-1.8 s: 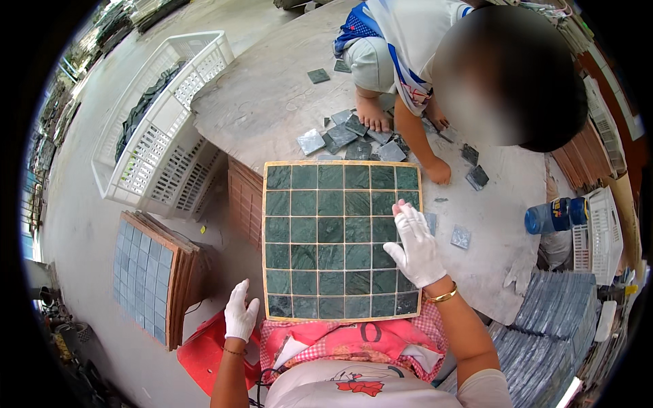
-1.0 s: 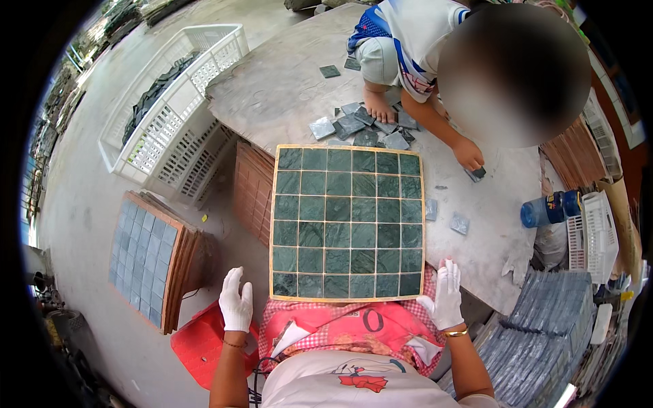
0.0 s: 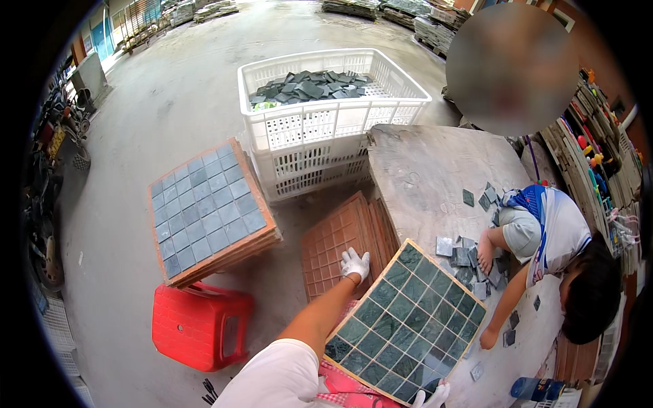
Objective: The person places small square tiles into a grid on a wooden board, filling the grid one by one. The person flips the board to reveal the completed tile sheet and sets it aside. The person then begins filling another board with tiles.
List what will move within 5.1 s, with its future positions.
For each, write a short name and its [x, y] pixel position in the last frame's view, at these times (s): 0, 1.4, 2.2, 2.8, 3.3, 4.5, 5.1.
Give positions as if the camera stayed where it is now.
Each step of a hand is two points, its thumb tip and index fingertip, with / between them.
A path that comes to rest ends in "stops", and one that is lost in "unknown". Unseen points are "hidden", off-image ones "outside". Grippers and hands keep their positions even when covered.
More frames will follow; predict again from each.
yellow grid tray: [408, 321] [400, 324] [452, 287] hidden hidden [427, 365] [412, 354]
orange-brown grid board: [335, 250] [311, 250] [398, 335] [412, 329] [409, 330] outside hidden
left hand: [367, 253]/[350, 248] [270, 245]/[281, 209] [334, 283]/[326, 291] [362, 280]/[362, 280] [361, 284]/[361, 289] [375, 315]/[397, 309] [365, 305]/[381, 303]
right hand: [423, 392]/[445, 383] [428, 393]/[448, 384] [419, 385]/[417, 389] [446, 363]/[447, 368] [442, 359]/[445, 366] [480, 389]/[489, 384] [446, 383]/[450, 377]

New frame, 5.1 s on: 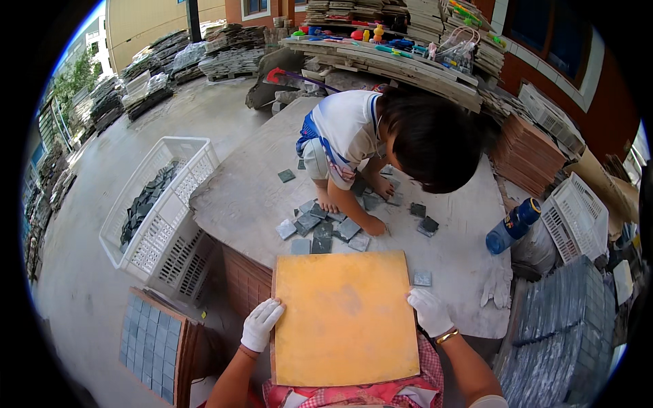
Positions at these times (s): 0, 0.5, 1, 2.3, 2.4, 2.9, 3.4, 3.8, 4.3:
yellow grid tray: [345, 317] [341, 314] [340, 315] [226, 274] [173, 236] [220, 206] [244, 206] stops
gray-green square tile: hidden hidden hidden hidden [185, 316] [209, 237] [235, 233] [244, 243] [260, 260]
left hand: [275, 318]/[283, 307] [266, 305]/[266, 289] [275, 322]/[264, 301] [211, 335]/[201, 324] [187, 311]/[181, 301] [205, 231]/[209, 230] [238, 243]/[232, 243] [232, 246]/[240, 229] [256, 266]/[262, 244]
right hand: [412, 305]/[409, 300] [378, 261]/[382, 254] [387, 281]/[393, 258] [271, 302]/[255, 278] [260, 316]/[240, 283] [333, 317]/[324, 310] [335, 332]/[330, 323] [338, 344]/[336, 332] [369, 331]/[372, 314]

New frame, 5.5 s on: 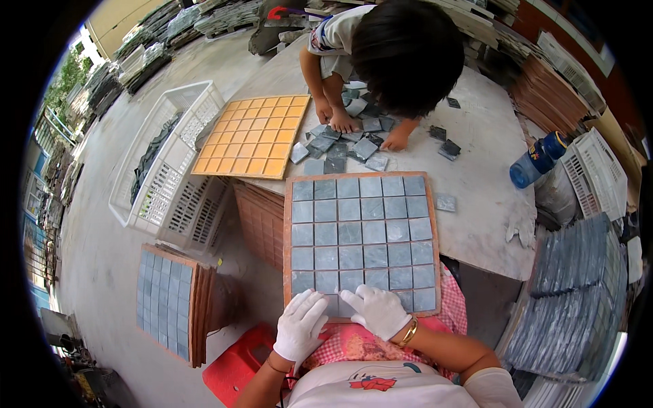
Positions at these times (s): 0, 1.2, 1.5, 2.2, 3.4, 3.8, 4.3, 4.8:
left hand: [326, 319]/[326, 299] [362, 318]/[346, 275] [300, 282]/[276, 256] [319, 288]/[281, 259] [332, 211]/[318, 181] [308, 195]/[304, 174] [301, 195]/[297, 176] [309, 262]/[294, 230]
right hand: [355, 316]/[352, 289] [360, 314]/[365, 269] [337, 307]/[342, 261] [349, 242]/[366, 203] [353, 210]/[376, 177] [385, 217]/[398, 187] [379, 251]/[397, 212] [406, 249]/[426, 210]

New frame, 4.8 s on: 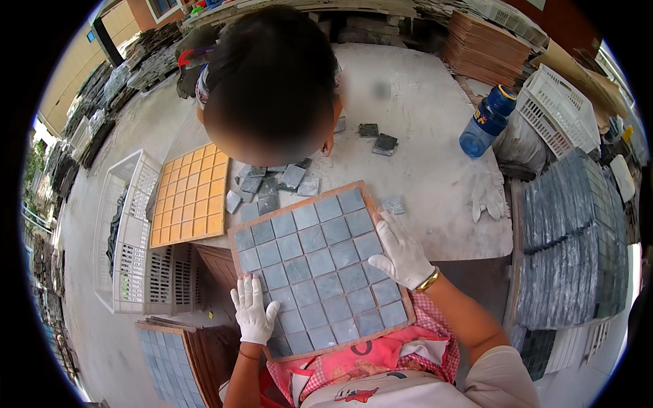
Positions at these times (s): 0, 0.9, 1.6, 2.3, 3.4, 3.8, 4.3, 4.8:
orange-brown grid board: [318, 270] [318, 270] [321, 271] [313, 274] [170, 371] [174, 368] [160, 353] [160, 353]
left hand: [278, 301]/[253, 275] [293, 335]/[258, 315] [281, 280]/[250, 263] [273, 307]/[284, 306] outside outside outside [198, 391]/[205, 390]
right hand: [364, 266]/[372, 221] [372, 320]/[371, 281] [348, 220]/[359, 195] [419, 273]/[418, 274] [168, 333]/[172, 330] [166, 333]/[177, 330] [214, 237]/[221, 248] [231, 215]/[238, 220]

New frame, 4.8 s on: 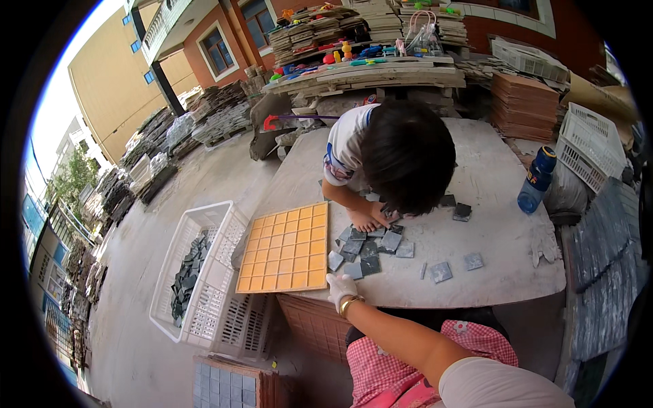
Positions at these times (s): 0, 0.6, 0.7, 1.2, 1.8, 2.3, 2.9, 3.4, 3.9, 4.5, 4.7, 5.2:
yellow grid tray: [287, 248] [277, 267] [300, 295] [366, 339] [370, 330] stops
small bunch of dark tiles: [462, 212] [462, 212] [462, 212] [462, 212] [447, 200] [446, 204] [453, 203] [457, 222] [413, 313] [408, 330] stops
light blue-gray square tile: [441, 272] [441, 272] [441, 272] [441, 272] [441, 272] [441, 272] [441, 272] [441, 272] [441, 272] [414, 304] stops
light blue-gray square tile: [473, 261] [473, 261] [473, 261] [473, 261] [473, 261] [473, 261] [473, 261] [473, 261] [473, 261] [473, 261] [467, 265] [444, 271]
left hand: outside [269, 387]/[279, 376] [254, 390]/[276, 373] [326, 392]/[324, 383] [323, 379]/[326, 373] [323, 377]/[329, 374] [322, 377]/[328, 373] [326, 375]/[331, 364] [323, 376]/[328, 370] [326, 375]/[332, 364] [323, 377]/[329, 372] [322, 377]/[328, 372]
right hand: [322, 275]/[327, 280] [308, 289]/[308, 291] [353, 312]/[344, 314] [448, 241]/[450, 234] [445, 205]/[442, 199] [445, 214]/[446, 206] [450, 216]/[453, 209] [458, 235]/[456, 219] [420, 302]/[417, 288] [431, 289]/[425, 280] [461, 273]/[459, 259] [462, 252]/[456, 252]

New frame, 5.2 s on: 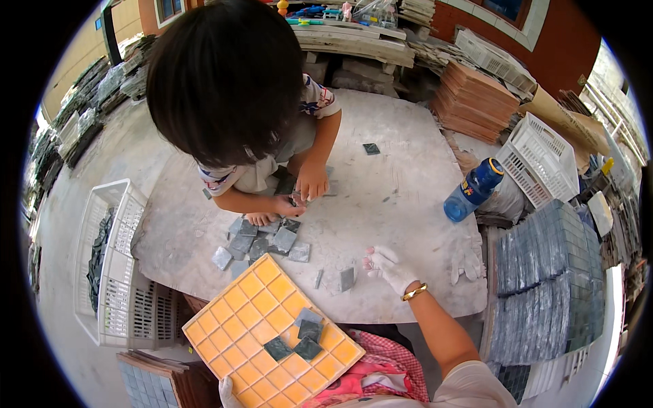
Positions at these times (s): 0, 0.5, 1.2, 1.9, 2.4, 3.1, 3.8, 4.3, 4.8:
yellow grid tray: [271, 335] [271, 337] [270, 336] [264, 311] stops
light blue-gray square tile: [348, 278] [327, 280] [114, 280] hidden hidden hidden hidden hidden hidden
dark green square tile: [371, 149] [371, 149] [371, 149] [371, 149] [371, 149] [365, 153] hidden hidden [273, 259]
left hand: [228, 376]/[234, 368] [211, 364]/[190, 348] [124, 286]/[124, 281] [252, 276]/[232, 259] [246, 278]/[228, 265] [235, 284]/[218, 265] [241, 279]/[219, 263] [246, 278]/[226, 261] [249, 275]/[229, 258]
right hand: [372, 256]/[366, 253] [337, 286]/[330, 273] [292, 298]/[292, 292] [283, 202]/[285, 201] [277, 204]/[281, 198] [363, 164]/[368, 151] [313, 162]/[317, 154] [304, 188]/[305, 172] [280, 271]/[273, 252]

